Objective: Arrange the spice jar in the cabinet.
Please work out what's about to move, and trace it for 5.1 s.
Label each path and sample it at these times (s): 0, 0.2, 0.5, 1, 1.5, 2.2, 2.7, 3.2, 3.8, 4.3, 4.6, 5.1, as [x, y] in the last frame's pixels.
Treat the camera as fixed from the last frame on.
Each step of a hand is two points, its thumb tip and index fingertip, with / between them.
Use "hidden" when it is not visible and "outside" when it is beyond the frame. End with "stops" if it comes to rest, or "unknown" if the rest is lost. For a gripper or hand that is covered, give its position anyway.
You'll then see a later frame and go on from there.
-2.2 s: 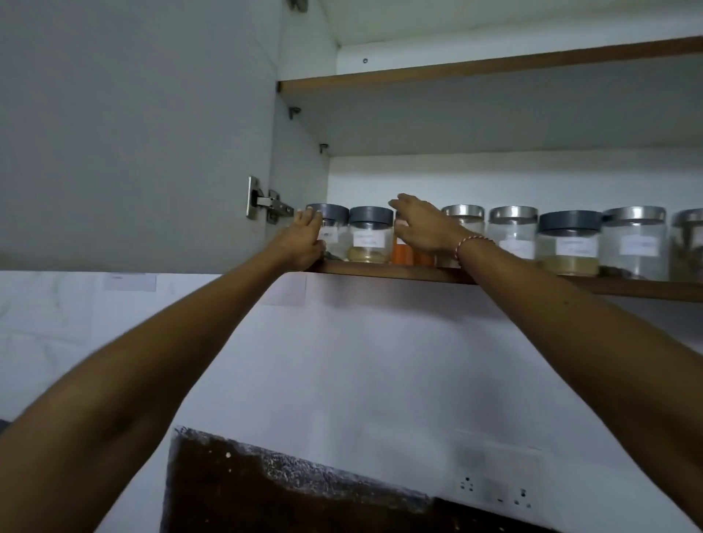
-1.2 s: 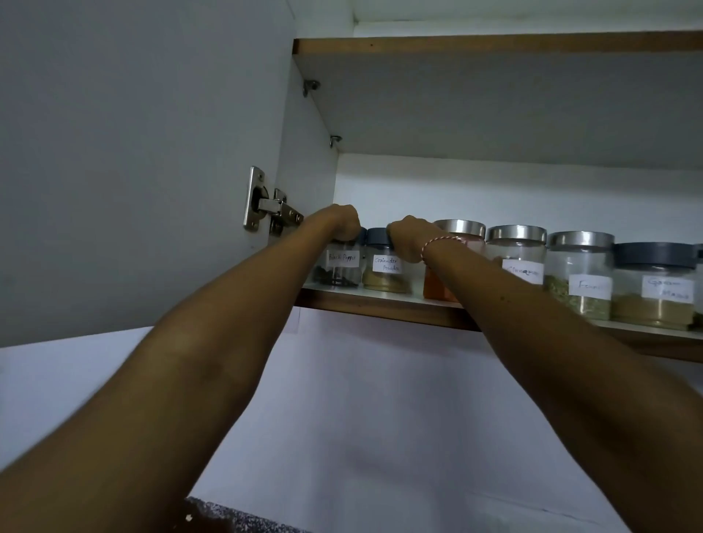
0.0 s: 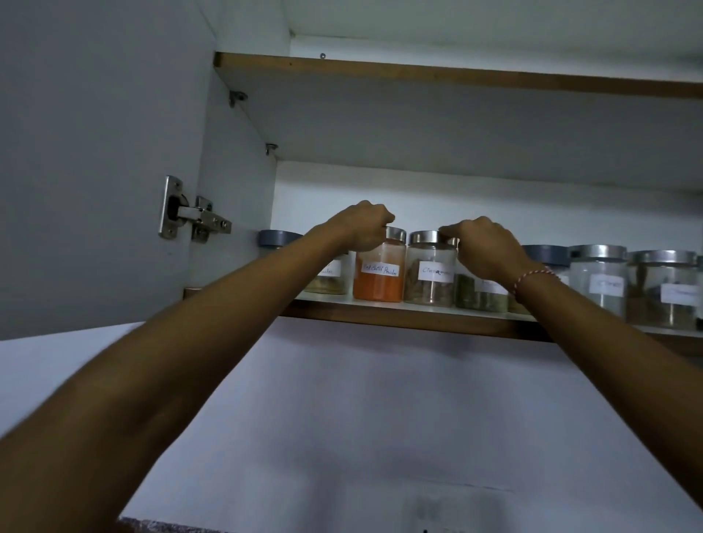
steel-lidded brown spice jar: [431, 268] [426, 268] [416, 270] stops
steel-lidded green fennel jar: [482, 277] [482, 277] [482, 277] [482, 277] [482, 277] [467, 276] [456, 276] [455, 271] stops
grey-lidded garam masala jar: [543, 275] [543, 275] [543, 275] [543, 275] [543, 275] [512, 280] [501, 280] stops
steel-lidded cloves jar: [599, 281] [599, 281] [599, 281] [599, 281] [599, 281] [599, 281] [599, 281] [599, 281] [555, 284] [546, 286] [549, 280] [549, 280]
steel-lidded cinnamon jar: [665, 289] [665, 289] [665, 289] [665, 289] [665, 289] [665, 289] [665, 289] [665, 289] [617, 289] [595, 288] stops
left hand: [383, 225]/[383, 228] [377, 230]/[374, 240] [373, 238]/[369, 242] [378, 248]/[370, 244] [458, 238]/[466, 218] [464, 246]/[462, 256] [457, 248]/[455, 252] [608, 249]/[609, 232] [570, 254]/[563, 259] [571, 259]/[558, 258] [621, 259]/[626, 242] outside/[698, 268]
right hand: [461, 243]/[440, 231] [447, 237]/[435, 234] [433, 243]/[424, 243] [427, 247]/[420, 249] [564, 218]/[536, 198] [537, 260]/[520, 260] [528, 260]/[509, 251] outside/[686, 232] [651, 264]/[627, 263] [625, 273]/[604, 262] outside/[694, 219] outside

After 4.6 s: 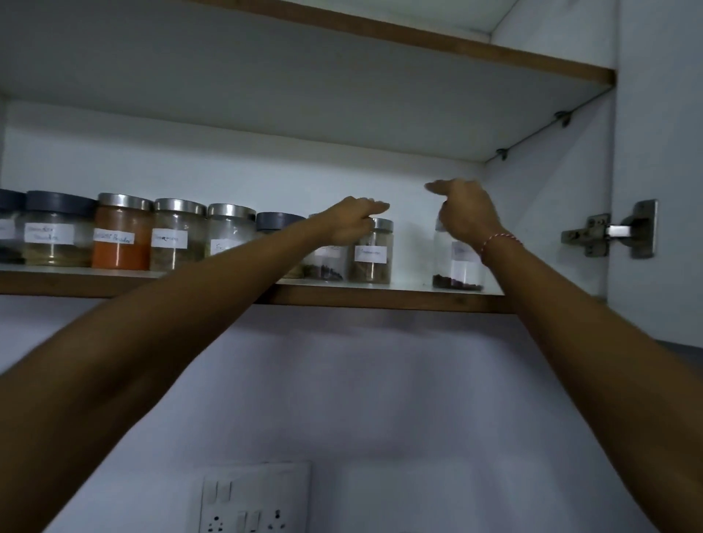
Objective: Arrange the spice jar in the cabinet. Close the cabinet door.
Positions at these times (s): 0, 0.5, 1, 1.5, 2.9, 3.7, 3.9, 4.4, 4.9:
steel-lidded black pepper jar: [458, 256] [459, 254] [429, 255] [433, 252] [433, 252] [433, 252] [433, 252] [433, 252] hidden
wooden cabinet door with white scuff: [661, 176] [661, 176] [661, 176] [661, 176] [661, 176] outside outside outside [516, 20]
left hand: [368, 218]/[382, 202] [444, 220]/[445, 228] [410, 226]/[413, 233] [421, 221]/[428, 191] unknown
right hand: [449, 206]/[433, 178] [499, 234]/[474, 210] [454, 234]/[435, 226] [452, 229]/[439, 196] unknown

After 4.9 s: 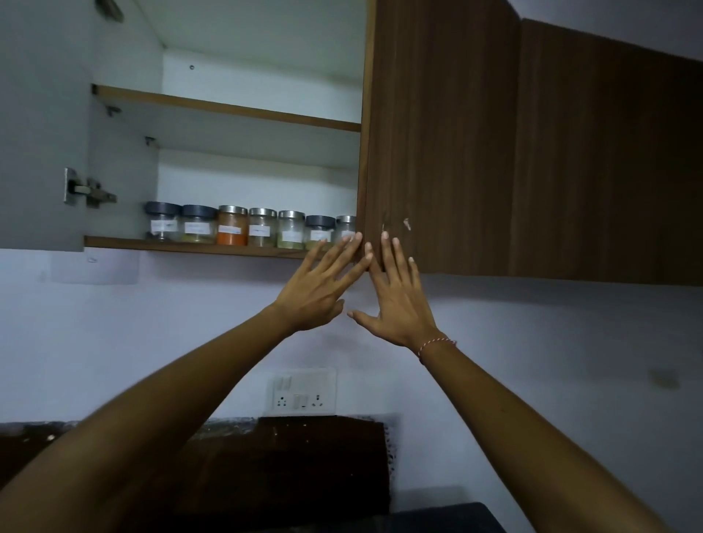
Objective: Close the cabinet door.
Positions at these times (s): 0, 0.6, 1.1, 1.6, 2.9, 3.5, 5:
wooden cabinet door with white scuff: [442, 132] [397, 154] stops
plain wooden cabinet door: [43, 123] [43, 123] [43, 123] [43, 123] outside [171, 86] [203, 144]
left hand: [340, 300]/[363, 246] [304, 291]/[320, 252] [301, 304]/[311, 263] [90, 343]/[80, 276] outside [212, 323]/[219, 245] [291, 303]/[293, 253]
right hand: [347, 307]/[370, 244] [332, 309]/[338, 261] [330, 310]/[336, 262] [145, 314]/[153, 255] outside [219, 318]/[215, 233] [287, 302]/[303, 248]

